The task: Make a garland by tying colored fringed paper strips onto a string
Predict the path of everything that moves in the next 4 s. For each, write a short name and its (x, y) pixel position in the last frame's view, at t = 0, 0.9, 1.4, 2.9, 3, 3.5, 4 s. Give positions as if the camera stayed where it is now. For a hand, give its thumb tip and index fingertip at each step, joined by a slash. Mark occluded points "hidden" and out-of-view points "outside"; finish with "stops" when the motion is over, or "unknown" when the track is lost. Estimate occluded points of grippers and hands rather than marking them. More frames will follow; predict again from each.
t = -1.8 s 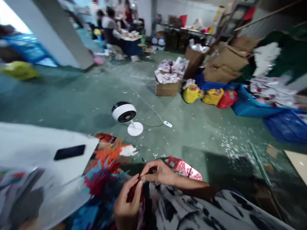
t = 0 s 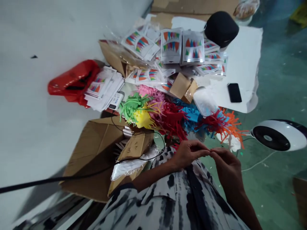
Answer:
dark red paper tassel: (209, 153) (210, 147) (208, 142) (173, 121) (174, 121) (173, 114) (173, 114)
left hand: (213, 153)/(209, 152) (213, 150)/(210, 152) (209, 144)/(207, 148) (167, 119)/(166, 115) (168, 120)/(168, 115) (154, 112)/(156, 105) (151, 114)/(154, 112)
right hand: (211, 153)/(214, 152) (218, 147)/(215, 150) (226, 138)/(221, 139) (181, 119)/(181, 114) (181, 118)/(181, 115) (183, 113)/(183, 113) (180, 111)/(179, 108)

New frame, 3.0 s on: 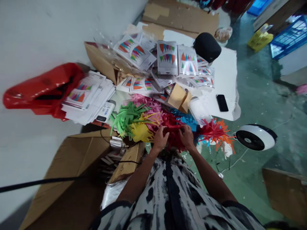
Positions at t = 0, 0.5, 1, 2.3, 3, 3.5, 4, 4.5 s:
dark red paper tassel: (173, 132) (172, 124) (172, 124) hidden hidden hidden hidden hidden
light pink fringed paper sheet: (154, 114) (154, 114) (154, 114) (151, 119) (152, 119) (164, 105) (169, 118) (197, 156)
left hand: (168, 133)/(168, 127) (153, 124)/(154, 117) (150, 126)/(153, 124) (146, 127)/(148, 125) (146, 128)/(149, 124) (142, 125)/(146, 125) (169, 123)/(166, 119) (204, 157)/(196, 158)
right hand: (180, 129)/(180, 126) (182, 124)/(181, 124) (179, 122)/(177, 119) (157, 121)/(157, 122) (155, 117)/(155, 119) (179, 97)/(178, 99) (180, 120)/(177, 119) (204, 158)/(196, 148)

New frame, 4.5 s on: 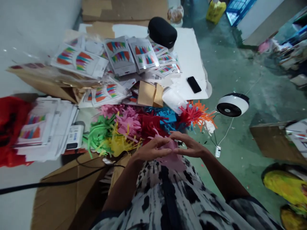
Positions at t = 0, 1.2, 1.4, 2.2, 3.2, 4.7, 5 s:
light pink fringed paper sheet: (169, 152) (194, 134) (195, 134) (195, 133) stops
left hand: (173, 152)/(171, 153) (180, 141)/(180, 142) (180, 142)/(181, 142) (181, 136)/(178, 137) (186, 146)/(189, 140) (186, 144)/(189, 140) (185, 142)/(187, 140)
right hand: (175, 152)/(169, 143) (191, 144)/(188, 141) (190, 146)/(188, 142) (192, 138)/(192, 140) (197, 138)/(197, 135) (191, 143)/(189, 142) (190, 142)/(188, 141)

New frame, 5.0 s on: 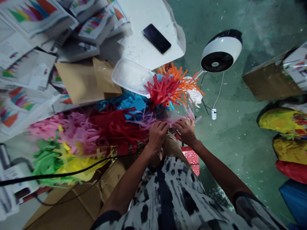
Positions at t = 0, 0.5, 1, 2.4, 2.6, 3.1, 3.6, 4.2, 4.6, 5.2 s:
left hand: (168, 129)/(170, 125) (160, 123)/(158, 124) (160, 122)/(159, 120) (168, 125)/(170, 124) (168, 125)/(168, 124) (160, 122)/(159, 122) (167, 128)/(171, 123) (161, 128)/(166, 124) (168, 124)/(168, 123) (166, 123)/(166, 123)
right hand: (174, 128)/(172, 126) (175, 120)/(178, 122) (174, 119)/(177, 118) (176, 123)/(175, 122) (174, 124)/(173, 123) (175, 120)/(177, 120) (175, 125)/(170, 124) (176, 123)/(174, 122) stops

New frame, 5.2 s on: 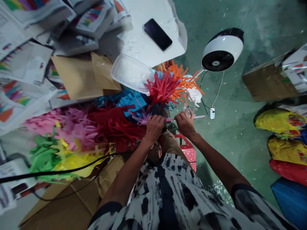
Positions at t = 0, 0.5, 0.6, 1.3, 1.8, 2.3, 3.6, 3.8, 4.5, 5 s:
light pink fringed paper sheet: (170, 119) (169, 119) (168, 120) (169, 120) (167, 121) (167, 120) (161, 140) (160, 139) (133, 141) (134, 134)
left hand: (165, 121)/(165, 121) (165, 121)/(164, 121) (165, 121)/(162, 121) (161, 119)/(161, 118) (165, 124)/(166, 124) (165, 122)/(165, 123) (169, 129)/(167, 126) (165, 127)/(164, 122) (132, 120)/(131, 118) (136, 119)/(135, 118)
right hand: (175, 119)/(174, 120) (173, 120)/(173, 120) (173, 119)/(174, 120) (177, 118)/(179, 118) (171, 122)/(169, 121) (170, 121)/(168, 122) (170, 121)/(169, 122) (164, 119)/(165, 122) (158, 123)/(156, 120) (132, 113)/(137, 113)

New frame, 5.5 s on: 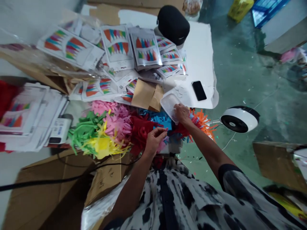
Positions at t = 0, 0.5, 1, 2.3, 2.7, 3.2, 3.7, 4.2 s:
light pink fringed paper sheet: (162, 142) (164, 141) (169, 143) (184, 163) (181, 165) (175, 170) (170, 170) (167, 173)
left hand: (169, 133)/(167, 131) (170, 129)/(167, 128) (175, 138)/(173, 136) (187, 154)/(186, 153) (184, 158)/(183, 158) (179, 165)/(178, 165) (176, 163)/(176, 161) (176, 164)/(175, 161)
right hand: (175, 109)/(175, 108) (179, 110)/(177, 108) (178, 132)/(178, 129) (192, 157)/(188, 150) (188, 160)/(186, 152) (180, 165)/(180, 156) (178, 167)/(178, 159) (179, 167)/(179, 159)

